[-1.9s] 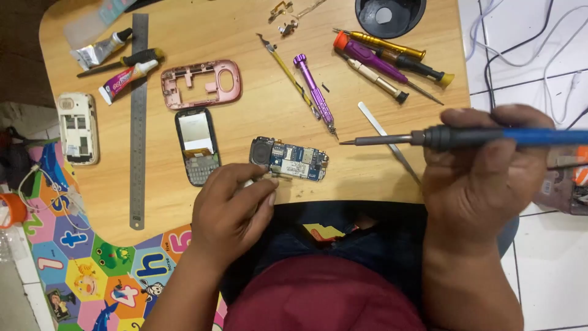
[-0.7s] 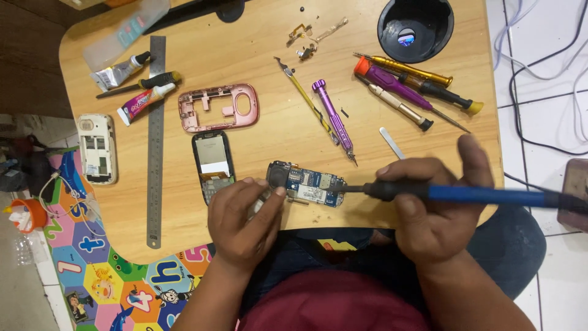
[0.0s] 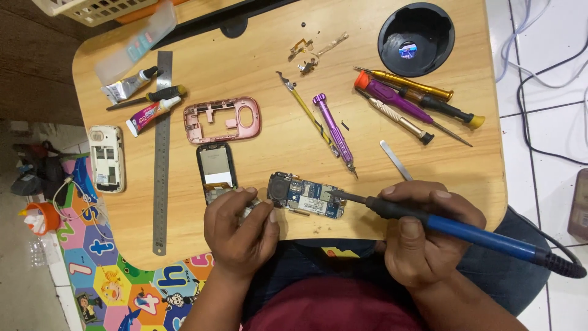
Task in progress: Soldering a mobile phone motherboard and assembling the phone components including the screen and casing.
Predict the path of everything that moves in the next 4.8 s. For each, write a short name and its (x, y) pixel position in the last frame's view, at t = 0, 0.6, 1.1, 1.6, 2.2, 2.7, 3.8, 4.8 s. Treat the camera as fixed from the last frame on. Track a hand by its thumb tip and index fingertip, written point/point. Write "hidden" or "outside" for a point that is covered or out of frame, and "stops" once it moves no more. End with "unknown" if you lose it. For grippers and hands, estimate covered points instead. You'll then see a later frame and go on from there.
blue soldering iron: (441, 224) (433, 224) (396, 230) (375, 235) (365, 239) (371, 234) (453, 231) (392, 236)
white spool of solder wire: (246, 211) (232, 203) (234, 205) (239, 207) (240, 209) (251, 195) (269, 207) (270, 199)
left hand: (270, 211)/(270, 203) (261, 204)/(258, 193) (260, 203)/(258, 197) (261, 210)/(259, 206) (264, 210)/(259, 209) (272, 198)/(266, 195) (290, 218)/(286, 212) (292, 211)/(286, 206)
right hand: (410, 213)/(439, 196) (399, 213)/(431, 195) (360, 225)/(382, 202) (342, 233)/(354, 209) (333, 238)/(344, 216) (339, 232)/(353, 212) (422, 218)/(449, 204) (356, 234)/(375, 212)

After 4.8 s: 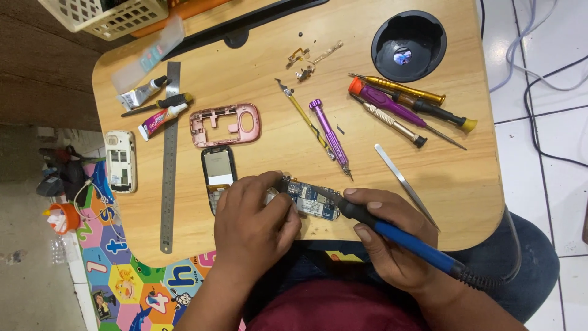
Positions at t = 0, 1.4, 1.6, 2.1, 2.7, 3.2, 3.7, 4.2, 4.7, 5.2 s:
blue soldering iron: (390, 232) (385, 233) (383, 232) (383, 233) (455, 228) (439, 235) (426, 252) (419, 254) (416, 255) (423, 259)
white spool of solder wire: (271, 196) (274, 196) (274, 196) (271, 198) (270, 218) (282, 218) (285, 221) stops
left hand: (293, 208)/(286, 203) (297, 207)/(289, 200) (296, 207)/(289, 199) (294, 209)/(287, 200) (288, 221)/(283, 217) (296, 225)/(292, 220) (308, 225)/(302, 218) stops
right hand: (355, 230)/(372, 207) (351, 234)/(367, 210) (350, 232)/(366, 209) (350, 230)/(365, 208) (431, 218)/(429, 202) (407, 223)/(413, 211) (389, 242)/(398, 231) (381, 247)/(393, 235) (378, 245)/(387, 234) (384, 249)/(393, 238)

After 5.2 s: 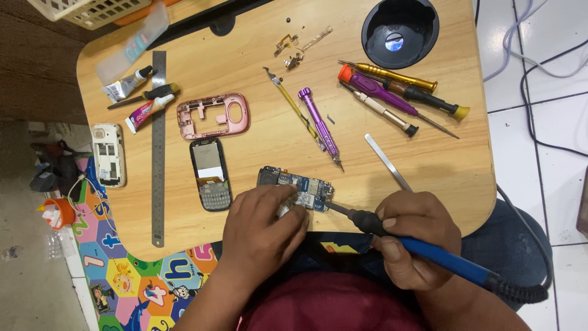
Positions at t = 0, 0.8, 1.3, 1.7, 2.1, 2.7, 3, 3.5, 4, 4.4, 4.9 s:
blue soldering iron: (418, 247) (433, 242) (430, 241) (435, 236) (425, 234) (422, 237) (404, 241) (397, 240) (415, 218) (465, 90) outside
white spool of solder wire: (282, 211) (285, 199) (288, 200) (282, 192) (283, 192) (280, 193) (272, 199) (260, 210) (247, 222) (243, 241) (242, 276)
left hand: (307, 216)/(302, 208) (310, 209)/(304, 199) (312, 209)/(308, 197) (308, 200)/(302, 190) (308, 202)/(302, 192) (305, 202)/(299, 194) (291, 198)/(287, 187) (293, 206)/(289, 199) (266, 219)/(261, 213) (261, 244)/(257, 239) (254, 282)/(251, 282)
right hand: (379, 238)/(388, 226) (399, 229)/(403, 221) (390, 230)/(399, 219) (400, 227)/(407, 215) (389, 227)/(399, 214) (383, 228)/(397, 215) (371, 239)/(381, 221) (367, 241)/(375, 223) (394, 209)/(410, 192) (471, 68)/(487, 51) outside

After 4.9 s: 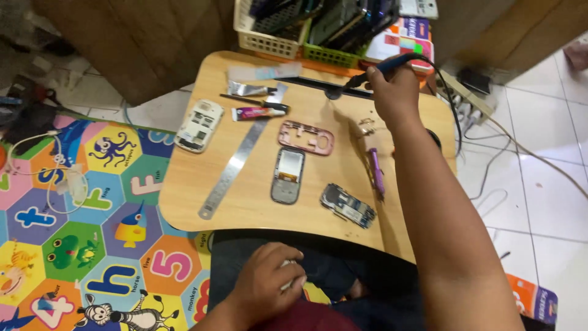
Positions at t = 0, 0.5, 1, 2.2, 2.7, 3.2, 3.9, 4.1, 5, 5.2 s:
blue soldering iron: (381, 68) (358, 62) (336, 68) (367, 80) (367, 80) (367, 80) (367, 80) (367, 80) hidden hidden
white spool of solder wire: (288, 274) (287, 265) (292, 265) hidden (317, 108) stops
blue phone motherboard: (348, 206) (348, 206) (348, 206) (348, 206) (348, 206) (365, 196) (367, 200) (373, 211) (378, 250) (368, 257)
left hand: (301, 279)/(300, 277) (301, 274)/(298, 272) (309, 272)/(307, 267) (325, 110)/(321, 105) (330, 178)/(320, 183) (341, 202)/(343, 178) (340, 200)/(344, 186) (349, 207)/(350, 201) (348, 255)/(348, 239) (348, 264)/(351, 254)
right hand: (372, 71)/(377, 73) (357, 63)/(359, 67) (326, 78)/(336, 80) (459, 308)/(448, 290) (432, 281)/(425, 269) (384, 220)/(389, 203) (397, 206)/(391, 200) (410, 202)/(397, 203) (410, 256)/(405, 231) (399, 260)/(392, 246)

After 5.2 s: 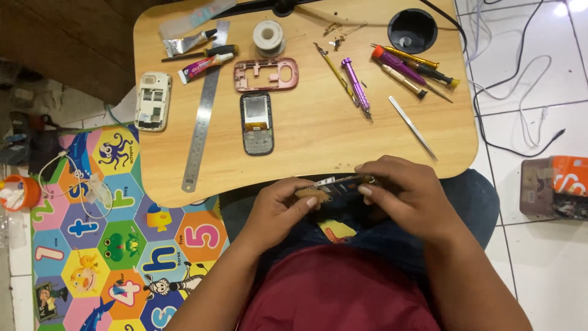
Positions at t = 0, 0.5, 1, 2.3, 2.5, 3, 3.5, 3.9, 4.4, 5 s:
blue phone motherboard: (333, 188) (303, 212) (288, 210) (290, 202) (309, 210) (348, 230) (335, 220) (292, 214) (271, 216) (278, 212)
pink phone casing frame: (266, 74) (266, 74) (266, 74) (339, 147) (340, 145) stops
left hand: (315, 199)/(319, 189) (295, 239)/(307, 194) (284, 243)/(296, 197) (296, 234)/(277, 184) (307, 234)/(294, 189) (330, 250)/(338, 202) (317, 253)/(318, 187) (266, 219)/(291, 177) (249, 220)/(277, 180) (258, 211)/(287, 179)
right hand: (363, 187)/(356, 174) (333, 201)/(325, 202) (319, 203)/(300, 176) (341, 174)/(361, 149) (346, 179)/(369, 151) (369, 239)/(371, 208) (352, 238)/(360, 208) (351, 204)/(355, 184) (325, 162)/(329, 164) (326, 173)/(328, 176)

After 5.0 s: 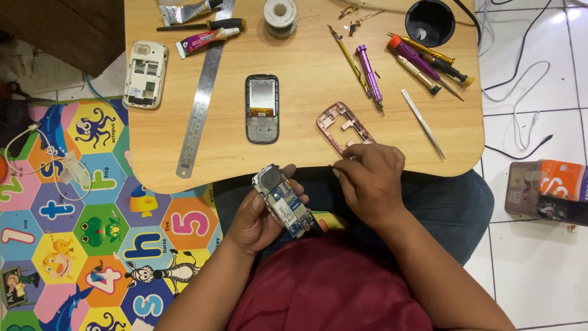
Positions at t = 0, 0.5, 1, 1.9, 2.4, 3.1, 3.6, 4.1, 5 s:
blue phone motherboard: (283, 200) (281, 197) (302, 193) (300, 215) (290, 231) (287, 240) (288, 240) (291, 237) (296, 238)
pink phone casing frame: (347, 131) (346, 136) (345, 161) (338, 208) (336, 223) (338, 228) stops
left hand: (261, 198)/(290, 167) (260, 192)/(293, 165) (309, 190)/(315, 163) (313, 228)/(310, 174) (313, 259)/(303, 191) (313, 272)/(301, 199) (318, 273)/(302, 202) (313, 271)/(304, 197) (320, 273)/(306, 197)
right hand: (334, 162)/(336, 165) (344, 161)/(344, 166) (369, 172)/(370, 175) (371, 252)/(364, 247) (356, 269)/(362, 266) (357, 276)/(357, 281) (363, 274)/(364, 278) (361, 286)/(371, 270) (374, 273)/(379, 280)

